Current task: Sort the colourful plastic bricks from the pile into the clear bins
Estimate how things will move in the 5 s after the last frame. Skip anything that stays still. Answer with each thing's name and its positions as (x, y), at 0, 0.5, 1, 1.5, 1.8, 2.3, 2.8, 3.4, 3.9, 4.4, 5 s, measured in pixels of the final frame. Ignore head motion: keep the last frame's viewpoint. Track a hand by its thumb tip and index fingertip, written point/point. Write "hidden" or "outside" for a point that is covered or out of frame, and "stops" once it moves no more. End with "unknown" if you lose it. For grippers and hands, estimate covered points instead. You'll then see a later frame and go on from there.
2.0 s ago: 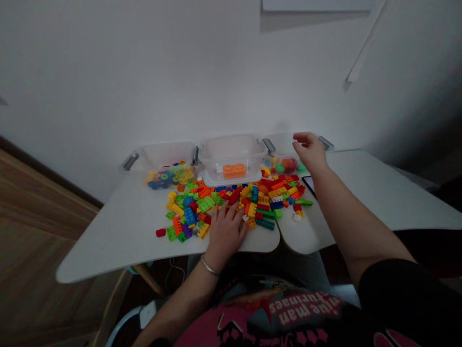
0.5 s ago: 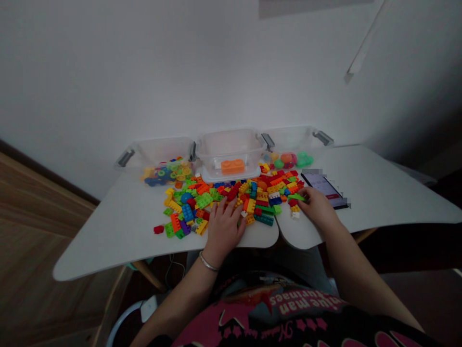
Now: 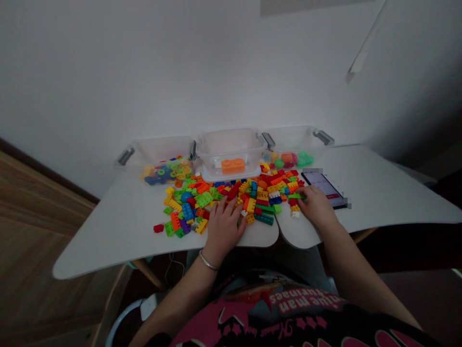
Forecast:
lime green toy piece: (295, 196) (288, 190) (277, 176) (303, 128) (291, 135) (263, 158) (247, 187) (247, 193) (249, 194) (299, 131) (290, 133)
left hand: (244, 217)/(244, 205) (243, 217)/(244, 206) (243, 216)/(244, 205) (243, 217)/(244, 205) (243, 217)/(244, 205) (243, 216)/(244, 203) (240, 191)/(241, 184) (240, 191)/(243, 192) (242, 200)/(247, 191) (248, 221)/(247, 203) (248, 219)/(247, 204)
right hand: (299, 199)/(296, 194) (285, 192)/(290, 188) (274, 176)/(273, 176) (297, 132)/(302, 122) (287, 140)/(289, 133) (264, 163)/(260, 156) (250, 195)/(249, 184) (253, 193)/(245, 191) (250, 199)/(246, 191) (298, 138)/(307, 130) (289, 138)/(291, 132)

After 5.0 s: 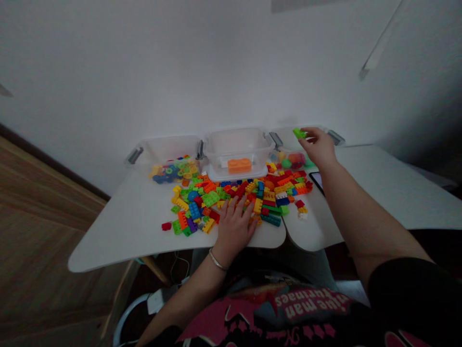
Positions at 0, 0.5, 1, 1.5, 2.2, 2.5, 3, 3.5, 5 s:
lime green toy piece: (300, 133) (286, 163) stops
right hand: (298, 137)/(300, 131) (298, 142)/(296, 140) (290, 184)/(286, 179) (280, 193)/(275, 186) (299, 184)/(302, 185) (299, 188)/(302, 187) (260, 195)/(254, 188) (255, 195)/(253, 194) (257, 211)/(255, 210)

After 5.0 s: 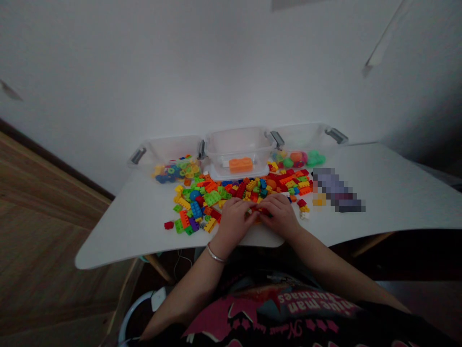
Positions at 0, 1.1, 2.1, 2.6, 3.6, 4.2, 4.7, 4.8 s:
small plastic toy piece: (253, 209) (186, 155) hidden hidden hidden hidden hidden hidden
blue brick: (196, 209) (196, 209) (196, 209) (196, 209) (216, 191) (230, 192) stops
left hand: (256, 212)/(256, 207) (184, 157)/(183, 154) (187, 198)/(186, 194) (187, 198)/(184, 198) (217, 195)/(213, 184) (218, 200)/(215, 183) (185, 208)/(183, 203) (186, 206)/(181, 199)
right hand: (257, 210)/(256, 209) (266, 205)/(262, 206) stops

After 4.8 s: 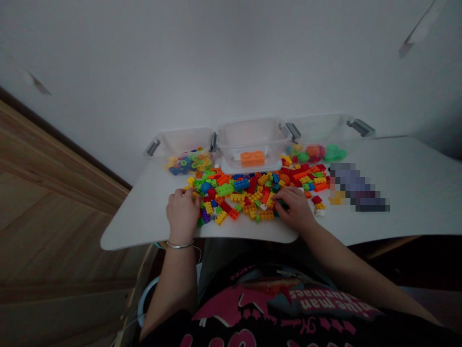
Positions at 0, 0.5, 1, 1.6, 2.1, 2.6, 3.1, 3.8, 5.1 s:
blue plastic egg: (206, 188) (206, 188) (206, 188) (206, 188) (206, 188) (206, 188) (206, 188) hidden (273, 199)
left hand: (198, 196)/(194, 190) (200, 192)/(194, 188) (202, 190)/(199, 190) (198, 185)/(194, 183) (189, 148)/(182, 142) (195, 147)/(191, 150) (194, 157)/(192, 150) (205, 191)/(212, 180) (268, 205)/(268, 190)
right hand: (277, 201)/(273, 202) (277, 201)/(273, 201) (277, 200)/(272, 201) (277, 200)/(273, 201) (277, 200)/(273, 201) (277, 200)/(273, 201) (278, 200)/(273, 201) (277, 201)/(273, 201) (271, 204)/(268, 192)

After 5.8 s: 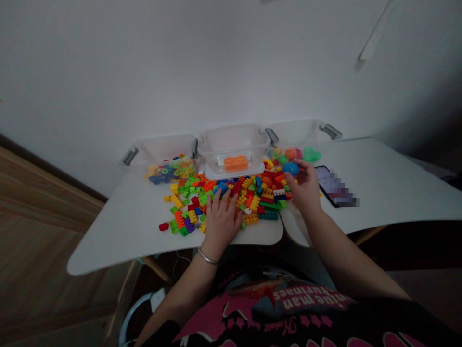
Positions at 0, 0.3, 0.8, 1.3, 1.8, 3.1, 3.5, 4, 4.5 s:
blue plastic egg: (291, 170) (324, 122) (310, 134) (307, 153) stops
orange plastic egg: (266, 181) (266, 181) (266, 181) (266, 181) (266, 181) (269, 180) (272, 176) (266, 192) (267, 187)
left hand: (238, 211)/(238, 195) (240, 212)/(238, 195) (249, 222)/(257, 210) (251, 224)/(249, 203) (249, 223)/(246, 201) (249, 221)/(246, 204) (249, 222)/(244, 202) (234, 225)/(234, 213) (244, 222)/(244, 221)
right hand: (285, 174)/(292, 161) (317, 125)/(328, 111) (307, 137)/(308, 130) (307, 136)/(306, 129) (257, 198)/(250, 192) (269, 187)/(264, 175) (268, 181)/(269, 171) (265, 197)/(265, 186) (266, 193)/(265, 181)

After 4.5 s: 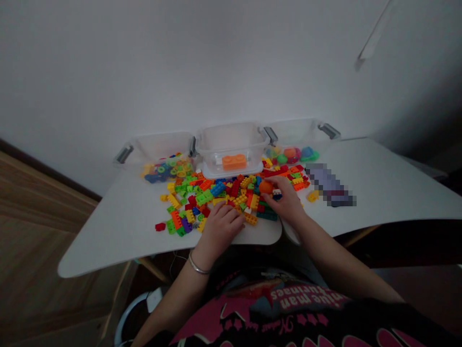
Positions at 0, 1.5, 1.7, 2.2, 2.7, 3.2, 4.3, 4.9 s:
orange plastic egg: (266, 187) (290, 154) stops
small thin green piece: hidden hidden (238, 216) (163, 169) hidden hidden hidden hidden
left hand: (242, 222)/(242, 221) (236, 219)/(239, 217) (237, 218)/(240, 216) (184, 177)/(177, 171) unknown
right hand: (265, 193)/(265, 181) (243, 220)/(238, 213) (243, 217)/(239, 211) (244, 216)/(239, 209) (245, 216)/(239, 210) (246, 216)/(239, 210) (254, 192)/(251, 184) (253, 181)/(254, 178)

